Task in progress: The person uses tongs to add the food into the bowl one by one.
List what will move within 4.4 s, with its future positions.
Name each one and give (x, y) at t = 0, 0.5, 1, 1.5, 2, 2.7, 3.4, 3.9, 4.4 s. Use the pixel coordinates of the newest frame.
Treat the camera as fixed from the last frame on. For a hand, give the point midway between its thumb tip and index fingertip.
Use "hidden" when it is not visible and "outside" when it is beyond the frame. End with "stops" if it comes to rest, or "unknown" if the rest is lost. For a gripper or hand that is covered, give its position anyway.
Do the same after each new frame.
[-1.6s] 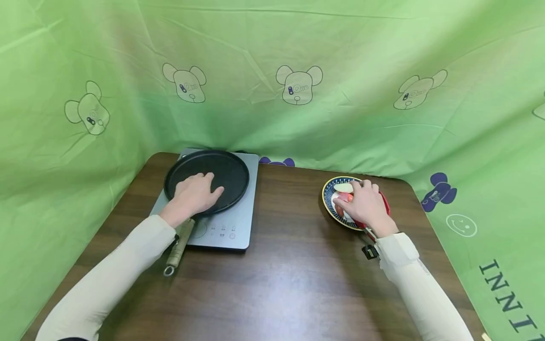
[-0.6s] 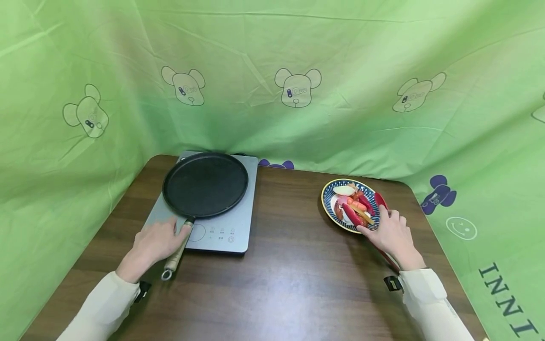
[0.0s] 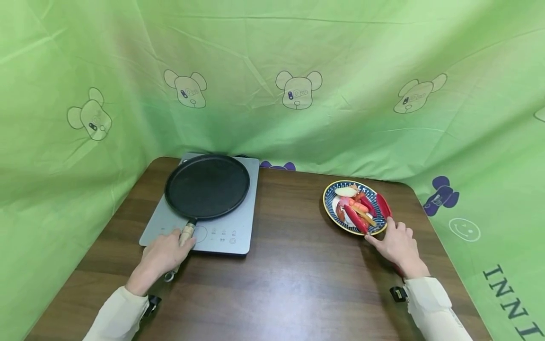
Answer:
red-tipped metal tongs: (381, 229) (380, 229) (380, 230) (382, 228) (387, 224) (390, 220) (392, 222) (387, 214) (376, 206)
right hand: (385, 230) (390, 236) (389, 241) (392, 239) (397, 233) (401, 233) (407, 236) (398, 219) (389, 211)

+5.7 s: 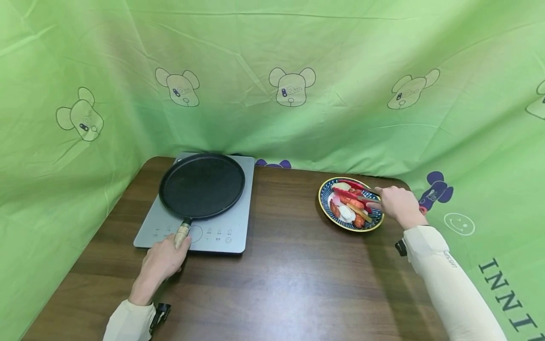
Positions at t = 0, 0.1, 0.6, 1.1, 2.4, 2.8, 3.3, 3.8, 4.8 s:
red-tipped metal tongs: (367, 196) (367, 196) (368, 197) (372, 201) (373, 204) (365, 202) (356, 200) (343, 198) (301, 188)
pale cream dumpling: (341, 187) (341, 187) (341, 186) (346, 186) (346, 181) (337, 178) (325, 179) (313, 178) (268, 171)
right hand: (380, 200) (379, 200) (378, 201) (386, 205) (386, 216) (379, 214) (370, 212) (355, 207) (312, 202)

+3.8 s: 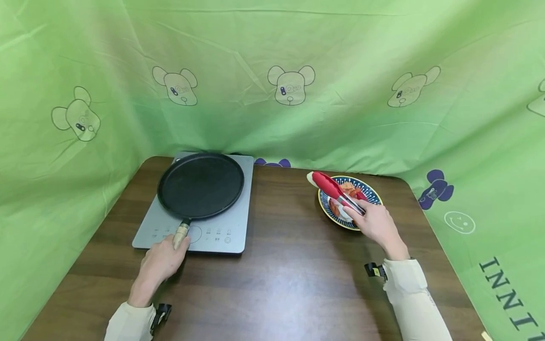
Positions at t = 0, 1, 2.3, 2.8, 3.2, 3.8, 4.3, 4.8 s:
red-tipped metal tongs: (343, 197) (301, 187) (246, 190) (234, 189) (226, 184) (221, 182) (216, 182) (214, 182)
pale cream dumpling: (313, 177) (267, 171) (214, 181) (203, 180) (196, 177) (193, 176) stops
right hand: (355, 206) (312, 202) (259, 203) (249, 201) (240, 196) (235, 193) (229, 192) (225, 191)

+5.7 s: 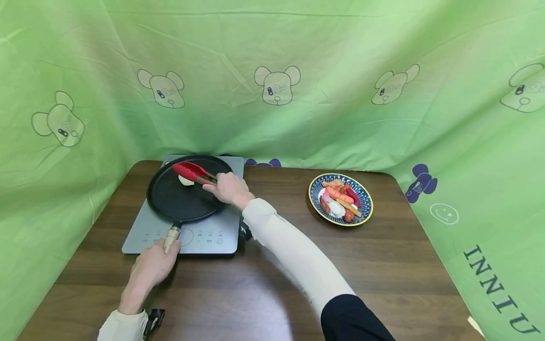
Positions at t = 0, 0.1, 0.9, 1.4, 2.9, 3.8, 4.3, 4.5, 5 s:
red-tipped metal tongs: (204, 177) (207, 175) (256, 170) (305, 169) (372, 202) (369, 202) (364, 200) stops
right hand: (215, 189) (220, 186) (270, 179) (320, 182) (386, 207) (383, 205) stops

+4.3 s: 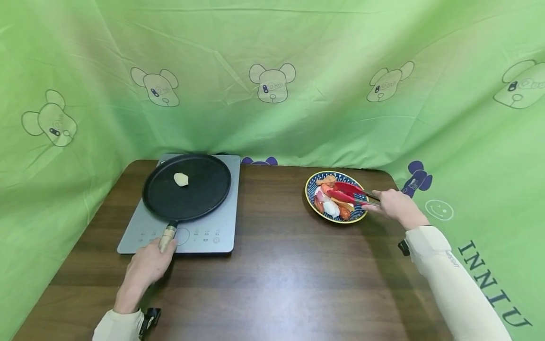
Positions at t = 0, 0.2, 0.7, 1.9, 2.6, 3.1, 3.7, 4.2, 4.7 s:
red-tipped metal tongs: (360, 197) (359, 197) (360, 197) (363, 192) (363, 190) (361, 190) (364, 188) (359, 191) (351, 188)
right hand: (375, 202) (375, 202) (377, 200) (376, 197) (377, 197) (373, 198) (376, 196) (371, 194) (363, 197)

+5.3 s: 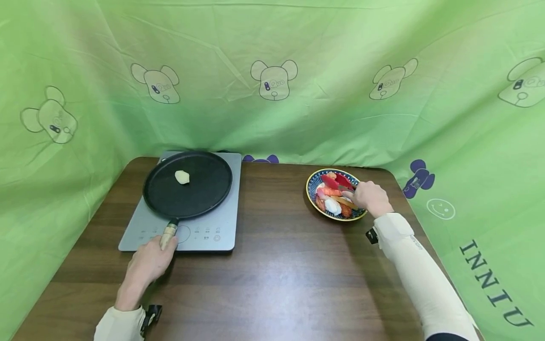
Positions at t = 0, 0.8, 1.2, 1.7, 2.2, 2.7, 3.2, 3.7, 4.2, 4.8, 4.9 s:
red-tipped metal tongs: (347, 188) (350, 186) (355, 187) (356, 190) (349, 191) (335, 191) (318, 186) (291, 185) (272, 184) (251, 190) (249, 190)
golden-orange chicken piece: (331, 176) (332, 177) (335, 175) (334, 176) (325, 176) (311, 175) (293, 172) (264, 171) (244, 174) (223, 181) (222, 182)
right hand: (359, 196) (364, 194) (369, 198) (371, 200) (365, 202) (350, 204) (330, 200) (304, 200) (282, 195) (264, 200) (262, 201)

